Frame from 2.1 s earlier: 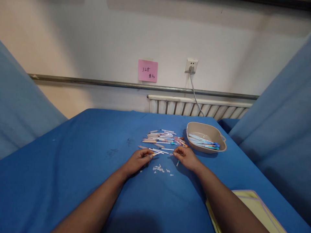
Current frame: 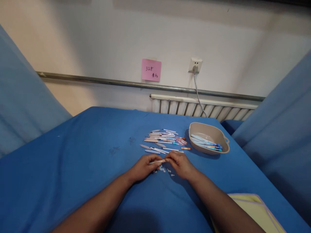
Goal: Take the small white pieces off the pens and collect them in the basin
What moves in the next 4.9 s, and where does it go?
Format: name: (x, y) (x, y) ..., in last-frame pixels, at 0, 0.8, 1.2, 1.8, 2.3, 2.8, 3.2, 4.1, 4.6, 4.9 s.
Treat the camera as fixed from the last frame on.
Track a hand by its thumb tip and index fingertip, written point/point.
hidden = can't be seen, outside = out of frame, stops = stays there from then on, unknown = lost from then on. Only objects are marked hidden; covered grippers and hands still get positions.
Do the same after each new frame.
peach pen body: (157, 162) (157, 163) (157, 164) (160, 164) (162, 157) (160, 150) (154, 144) (163, 155) stops
teal pen clicker: (180, 162) (180, 162) (180, 162) (180, 162) (180, 162) (180, 162) (179, 161) (176, 152) stops
peach pen barrel with orange end: (168, 160) (167, 163) (168, 163) (168, 164) (167, 154) (164, 147) (157, 139) (168, 154) stops
left hand: (163, 163)/(165, 164) (164, 165)/(163, 166) (164, 165)/(164, 167) (163, 166)/(164, 167) (162, 162)/(162, 163) (160, 155)/(161, 157) (154, 148)/(157, 149) (160, 157)/(162, 161) stops
right hand: (167, 160)/(165, 162) (165, 163)/(167, 166) (165, 163)/(168, 168) (168, 155)/(167, 161) (171, 154)/(169, 153) (184, 152)/(185, 155) (182, 163)/(178, 161) (178, 154)/(176, 151) stops

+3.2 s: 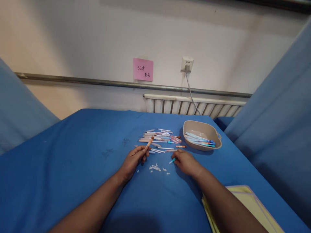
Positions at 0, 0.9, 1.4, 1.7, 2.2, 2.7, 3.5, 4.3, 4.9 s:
peach pen body: (148, 144) (158, 155) (157, 156) (158, 156) (157, 157) (157, 157) (156, 157) (153, 159) (153, 158)
teal pen clicker: (173, 161) (170, 151) (170, 153) (170, 153) (170, 153) (170, 154) (170, 152) (168, 157) (168, 156)
peach pen barrel with orange end: (151, 140) (162, 154) (162, 155) (162, 155) (162, 156) (162, 155) (161, 156) (156, 159) (157, 158)
left hand: (148, 149)/(151, 150) (154, 157)/(156, 161) (153, 158)/(156, 161) (154, 158)/(155, 161) (153, 158)/(156, 161) (153, 158)/(155, 161) (153, 159)/(153, 161) (151, 158)/(150, 162) (152, 157)/(150, 161)
right hand: (177, 162)/(173, 160) (172, 153)/(170, 151) (172, 154)/(170, 153) (173, 154)/(170, 152) (173, 156)/(169, 153) (173, 155)/(169, 152) (173, 153)/(170, 151) (169, 159)/(166, 157) (169, 158)/(167, 156)

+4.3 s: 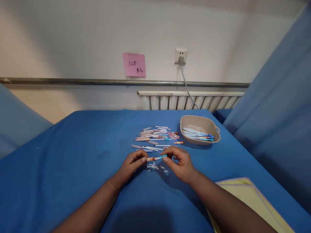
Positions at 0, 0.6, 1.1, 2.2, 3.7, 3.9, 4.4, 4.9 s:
peach pen body: (149, 159) (150, 158) (149, 155) (154, 158) (161, 139) (174, 133) (199, 122) hidden
teal pen clicker: (163, 157) (163, 156) (164, 155) (164, 154) (167, 130) (183, 125) (206, 121) hidden
peach pen barrel with orange end: (153, 159) (154, 158) (154, 154) (158, 156) (163, 136) (177, 130) (201, 122) hidden
left hand: (147, 158)/(147, 163) (147, 157)/(147, 161) (147, 156)/(147, 158) (152, 161)/(153, 161) (162, 145)/(162, 145) (175, 136)/(175, 136) (196, 123)/(196, 123) unknown
right hand: (165, 159)/(162, 156) (165, 158)/(163, 155) (166, 159)/(163, 157) (164, 153)/(167, 158) (157, 166)/(158, 155) (158, 163)/(158, 155) (159, 161)/(158, 154) (159, 159)/(158, 154)

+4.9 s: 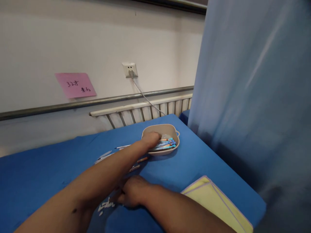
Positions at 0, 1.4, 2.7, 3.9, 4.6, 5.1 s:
gray-blue pen grip: hidden (86, 197) (104, 198) (99, 199) (97, 210) (107, 212)
white pen refill: hidden hidden hidden (119, 187) (118, 196) (120, 200)
right hand: (112, 202)/(115, 192) (139, 187)/(142, 181) (120, 194)/(118, 196) (127, 182)/(132, 181) (125, 189)/(130, 190) (112, 204)/(119, 204)

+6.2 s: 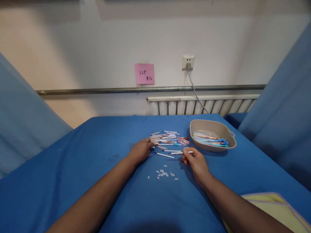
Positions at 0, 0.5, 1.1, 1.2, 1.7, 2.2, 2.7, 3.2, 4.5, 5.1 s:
gray-blue pen grip: hidden hidden (153, 158) (153, 158) (155, 160) (156, 162) (158, 160) (161, 166) (158, 185) (167, 174)
white pen refill: (182, 153) (183, 152) (180, 156) (180, 156) (178, 158) (176, 160) (178, 157) (175, 162) (171, 173) (174, 167)
right hand: (183, 149)/(183, 153) (184, 149)/(184, 153) (182, 154)/(182, 157) (182, 154)/(182, 158) (179, 156)/(180, 159) (177, 157)/(179, 162) (181, 154)/(181, 160) (177, 159)/(178, 163) (174, 163)/(168, 167) (180, 158)/(170, 160)

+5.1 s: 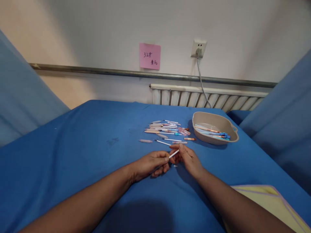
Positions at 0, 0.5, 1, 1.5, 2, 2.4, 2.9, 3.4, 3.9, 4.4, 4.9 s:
translucent pink pen barrel: (180, 142) (180, 142) (180, 142) (180, 142) (182, 137) (180, 141) (180, 142) (176, 149) (176, 150) (177, 151) (184, 142)
gray-blue pen grip: (166, 159) (161, 152) (161, 151) (161, 149) (158, 145) (159, 149) (159, 149) (158, 154) (158, 154) (159, 155) (156, 147)
white pen refill: (174, 153) (169, 146) (168, 145) (167, 144) (164, 141) (167, 145) (167, 146) (168, 151) (168, 152) (168, 153) (164, 144)
left hand: (172, 157)/(174, 163) (167, 151)/(166, 154) (166, 150)/(165, 152) (166, 149)/(164, 151) (162, 147)/(161, 147) (163, 150)/(164, 152) (163, 151)/(164, 152) (164, 155)/(166, 153) (165, 156)/(168, 155) (165, 156)/(169, 157) (161, 148)/(162, 150)
right hand: (181, 145)/(170, 148) (183, 145)/(183, 145) (182, 146)/(181, 144) (183, 145)/(182, 144) (188, 137)/(185, 140) (187, 139)/(183, 141) (187, 139)/(184, 142) (178, 149)/(175, 149) (178, 151)/(175, 150) (179, 150)/(176, 151) (187, 140)/(186, 143)

